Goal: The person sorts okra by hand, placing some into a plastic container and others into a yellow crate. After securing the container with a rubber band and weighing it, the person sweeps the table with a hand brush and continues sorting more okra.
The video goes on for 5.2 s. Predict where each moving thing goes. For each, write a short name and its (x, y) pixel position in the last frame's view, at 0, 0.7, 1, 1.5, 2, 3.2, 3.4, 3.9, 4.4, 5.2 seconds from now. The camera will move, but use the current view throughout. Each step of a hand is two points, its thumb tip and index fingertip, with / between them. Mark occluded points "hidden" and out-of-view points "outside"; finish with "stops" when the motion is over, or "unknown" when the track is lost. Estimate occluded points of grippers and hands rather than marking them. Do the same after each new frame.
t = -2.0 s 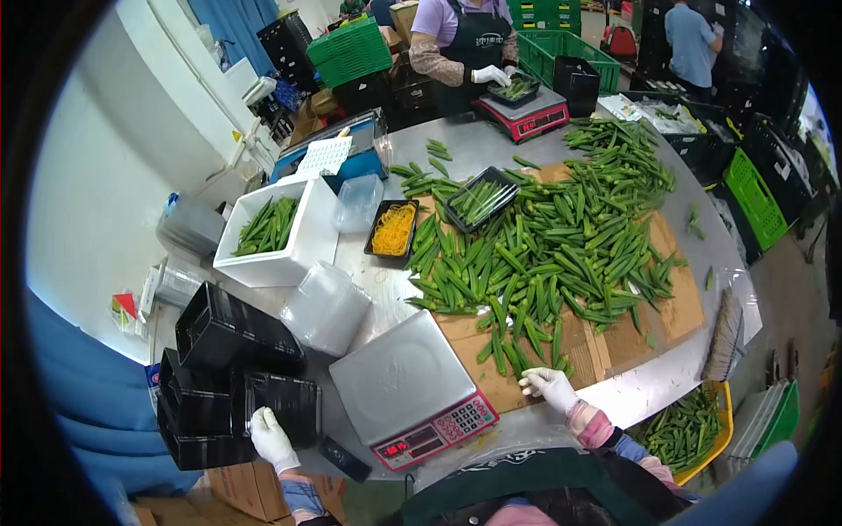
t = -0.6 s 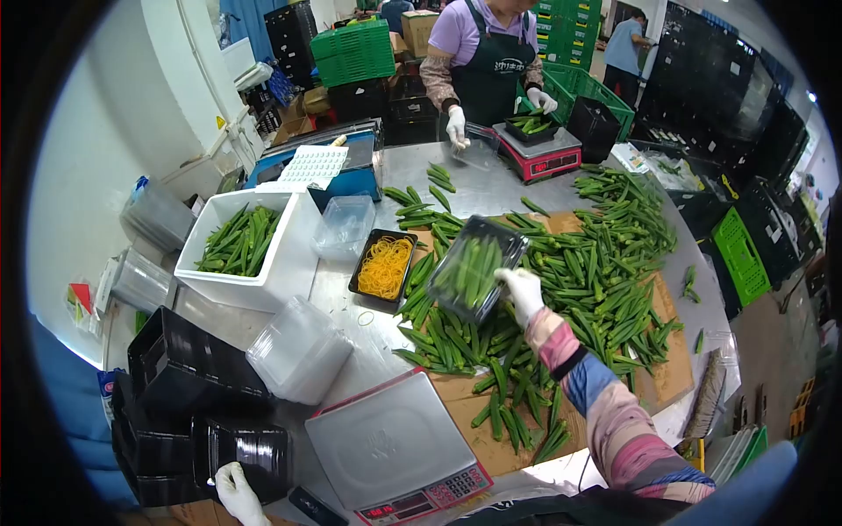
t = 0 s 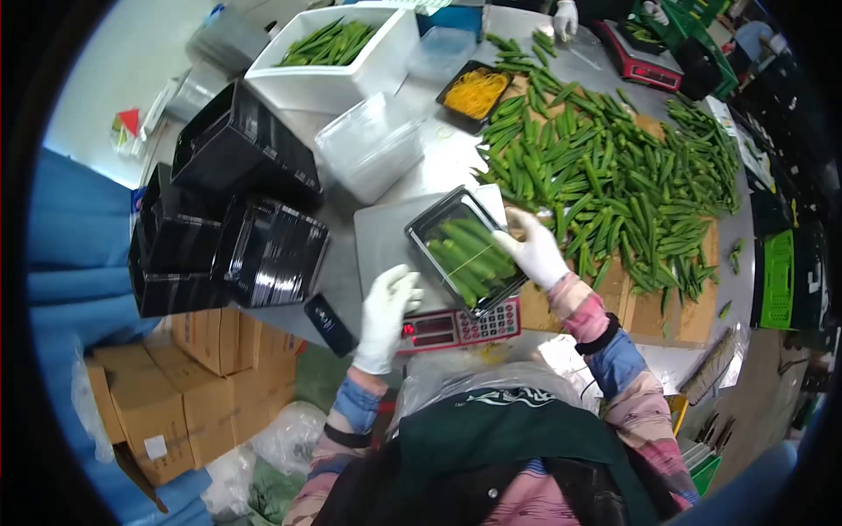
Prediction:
clear plastic lid: (468, 251) (467, 248) (467, 250) (469, 253) (471, 261) (483, 258) (482, 256) (481, 248) (473, 244) (436, 241)
left hand: (408, 283)/(406, 270) (444, 291)/(438, 279) (448, 288)/(441, 278) (462, 298)/(458, 300) (443, 303)/(436, 310) (485, 302)/(489, 295) (493, 300)/(497, 294) (492, 287)/(496, 281) (477, 267)/(478, 265) (425, 253)/(427, 252)
right hand: (495, 237)/(507, 218) (468, 310)/(474, 278) (474, 307)/(474, 276) (487, 312)/(482, 281) (496, 318)/(490, 289) (527, 300)/(556, 270) (518, 298)/(531, 270) (511, 277)/(528, 257) (520, 274)/(526, 257) (498, 268)/(496, 268)

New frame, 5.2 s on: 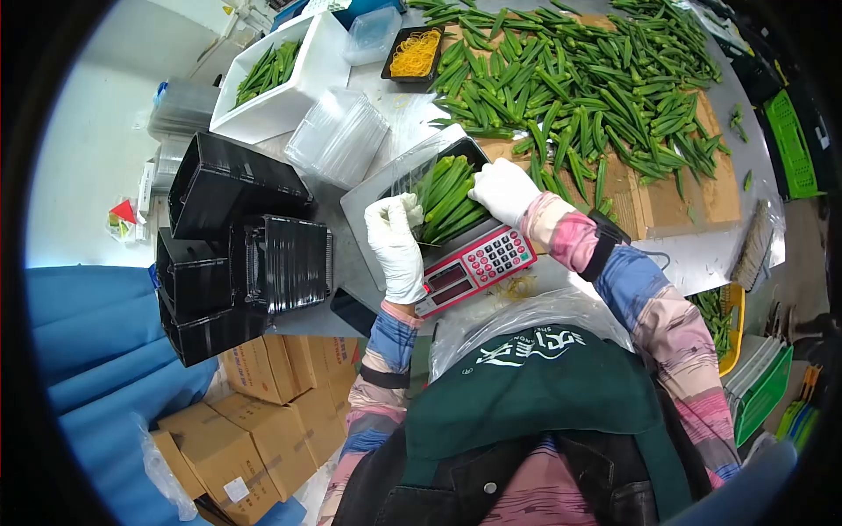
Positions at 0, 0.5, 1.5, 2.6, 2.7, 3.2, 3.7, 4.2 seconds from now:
clear plastic lid: (404, 189) (412, 183) (411, 179) (410, 187) (410, 185) (435, 192) (438, 193) (448, 194)
green okra pod: (468, 195) (514, 180) hidden hidden hidden hidden hidden hidden
green okra pod: hidden hidden (551, 84) (472, 203) (463, 200) hidden hidden hidden
left hand: (395, 203)/(399, 203) (398, 203)/(402, 201) (400, 200)/(404, 202) (400, 202)/(406, 202) (403, 203)/(406, 202) (473, 235)/(470, 216) (377, 183)/(360, 164) (384, 183)/(399, 182)
right hand: (481, 197)/(480, 198) (536, 189)/(537, 173) (557, 98)/(562, 89) (482, 221)/(467, 228) (475, 233)/(461, 241) (510, 173)/(506, 167) (506, 193)/(505, 192) (513, 189)/(504, 189)

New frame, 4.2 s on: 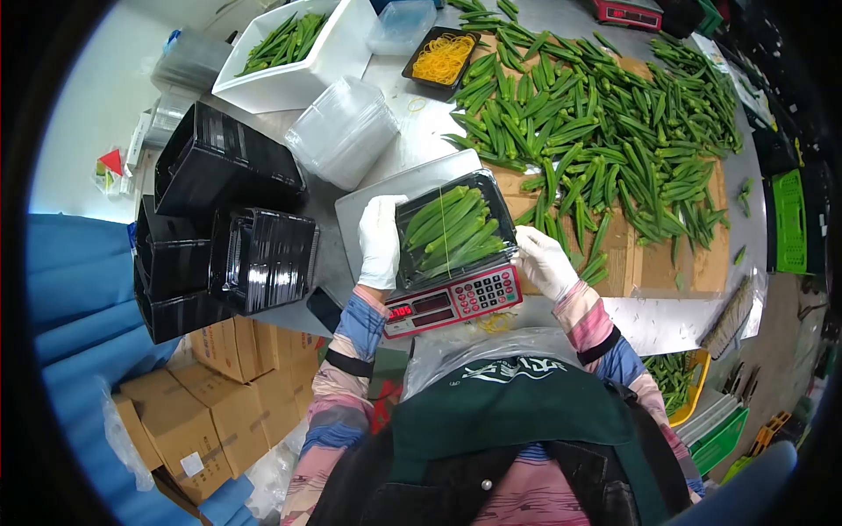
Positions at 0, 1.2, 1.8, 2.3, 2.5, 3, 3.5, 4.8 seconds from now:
black plastic tray filled with okra: (451, 230) (450, 232) (450, 231) (454, 224) (454, 224) (450, 229) (536, 106) (579, 65)
clear plastic lid: (451, 227) (450, 231) (450, 230) (453, 223) (453, 223) (450, 228) (537, 103) (581, 63)
empty black plastic tray: (250, 259) (250, 259) (250, 259) (250, 259) (250, 259) (244, 251) (248, 256) (179, 243)
left hand: (387, 201)/(402, 202) (363, 231)/(369, 232) (396, 285)/(405, 281) (291, 286)/(296, 275) (253, 307)/(258, 294) (247, 290)/(244, 282) (253, 277)/(249, 271) (211, 274)/(205, 268)
right hand: (518, 236)/(508, 232) (521, 212)/(513, 218) (517, 253)/(507, 248) (560, 241)/(546, 245) (555, 237)/(543, 237) (502, 237)/(507, 241) (586, 122)/(575, 123) (573, 294)/(567, 300)

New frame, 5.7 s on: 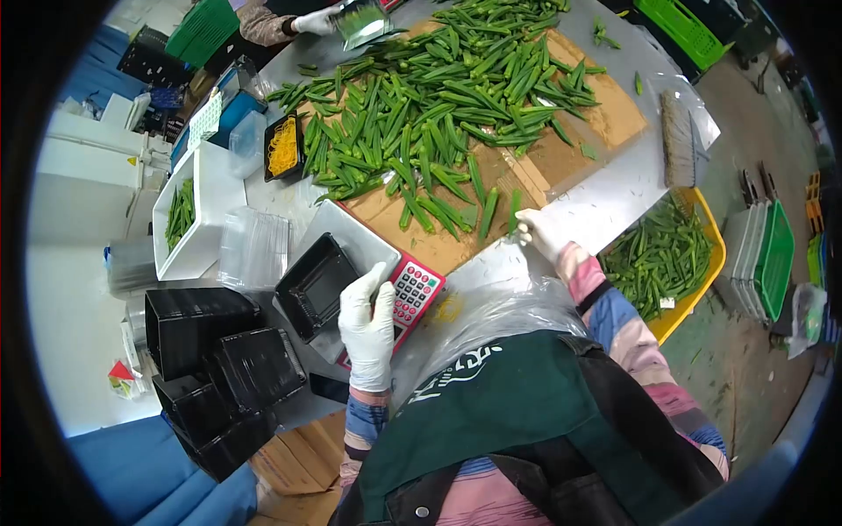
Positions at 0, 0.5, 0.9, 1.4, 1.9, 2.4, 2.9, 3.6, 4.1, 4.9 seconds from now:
green okra pod: (514, 210) (572, 202) hidden hidden hidden hidden hidden hidden hidden hidden
gray hand brush: (680, 141) (680, 141) (680, 141) (680, 141) (680, 141) (680, 141) (680, 141) (681, 144) (684, 131) (530, 2)
pile of loose green okra: (428, 99) (428, 99) (428, 99) (428, 99) (428, 99) (428, 99) (428, 99) (428, 99) (428, 99) (454, 79)
left hand: (388, 289)/(381, 271) (506, 235)/(508, 228) (510, 222)/(511, 219) (525, 220)/(524, 217) (533, 270)/(534, 261) (524, 337)/(529, 330) (558, 311)/(562, 305) (534, 231)/(520, 225) (500, 229)/(490, 236) (500, 219)/(494, 231)
right hand: (518, 213)/(521, 223) (576, 204)/(582, 211) (631, 196)/(632, 198) (595, 185)/(601, 190) (595, 206)/(601, 191) (594, 333)/(600, 325) (634, 304)/(637, 300) (685, 155)/(691, 160) (697, 143)/(696, 138) (540, 23)/(540, 22)

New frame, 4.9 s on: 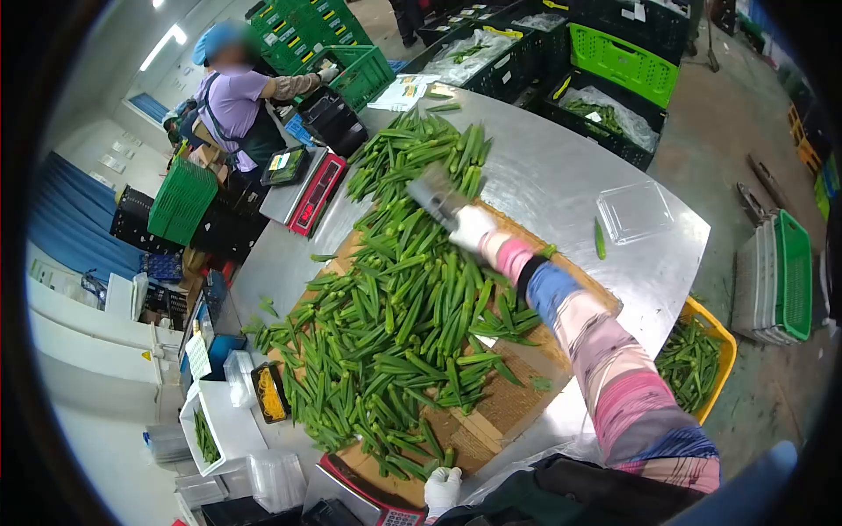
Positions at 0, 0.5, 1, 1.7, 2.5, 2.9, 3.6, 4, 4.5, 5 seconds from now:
gray hand brush: (438, 197) (340, 350) (608, 229) (471, 315) (516, 158) (428, 223) (519, 167) (409, 298) (499, 382) (450, 452)
pile of loose green okra: (395, 309) (393, 298) (406, 321) (381, 332) (379, 331) (375, 329) (376, 335) (379, 348) (362, 380) (370, 368)
left hand: (458, 470)/(455, 478) (455, 470)/(455, 475) (455, 471)/(454, 477) (457, 470)/(454, 476) (458, 470)/(454, 475) (457, 469)/(452, 476) (457, 468)/(453, 475) (458, 470)/(454, 479) (458, 475)/(449, 471) (442, 470)/(417, 457)
right hand: (455, 235)/(457, 225) (368, 362)/(359, 353) (613, 262)/(614, 247) (486, 360)/(490, 332) (540, 186)/(540, 174) (445, 250)/(448, 245) (521, 189)/(522, 185) (455, 320)/(449, 303) (525, 418)/(522, 385) (468, 474)/(468, 443)

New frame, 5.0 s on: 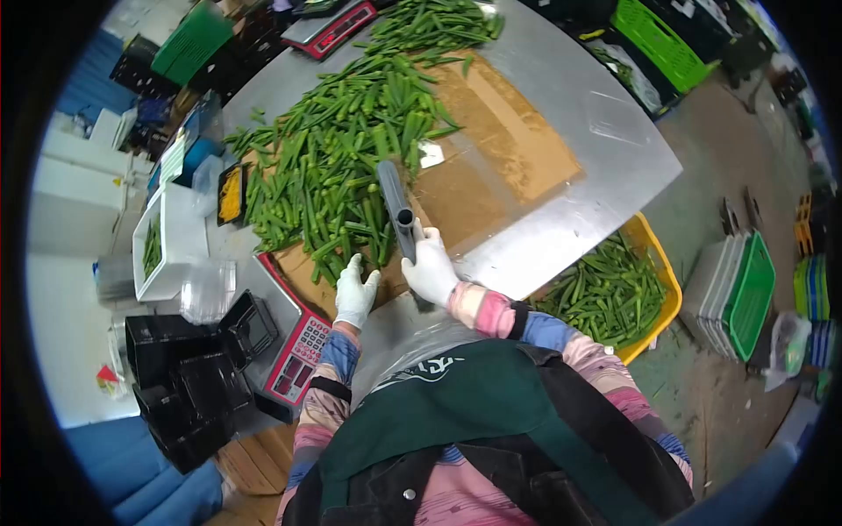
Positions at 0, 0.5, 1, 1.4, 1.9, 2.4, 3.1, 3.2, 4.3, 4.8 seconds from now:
gray hand brush: (399, 210) (648, 286) (413, 329) (584, 295) (618, 286) (620, 249) (599, 182) (603, 189) stops
left hand: (376, 274)/(357, 256) (368, 286)/(351, 267) (323, 311)/(301, 294) (326, 322)/(307, 303) (338, 331)/(320, 312) (374, 311)/(355, 288) (357, 314)/(332, 299) (361, 299)/(335, 285) (358, 283)/(345, 269) (357, 285)/(341, 268)
right hand: (406, 259)/(416, 223) (644, 290)/(651, 282) (428, 345)/(426, 316) (579, 325)/(586, 320) (620, 300)/(624, 294) (633, 262)/(634, 261) (581, 202)/(595, 176) (547, 169)/(557, 146) (559, 278)/(557, 272) (384, 237)/(395, 216)

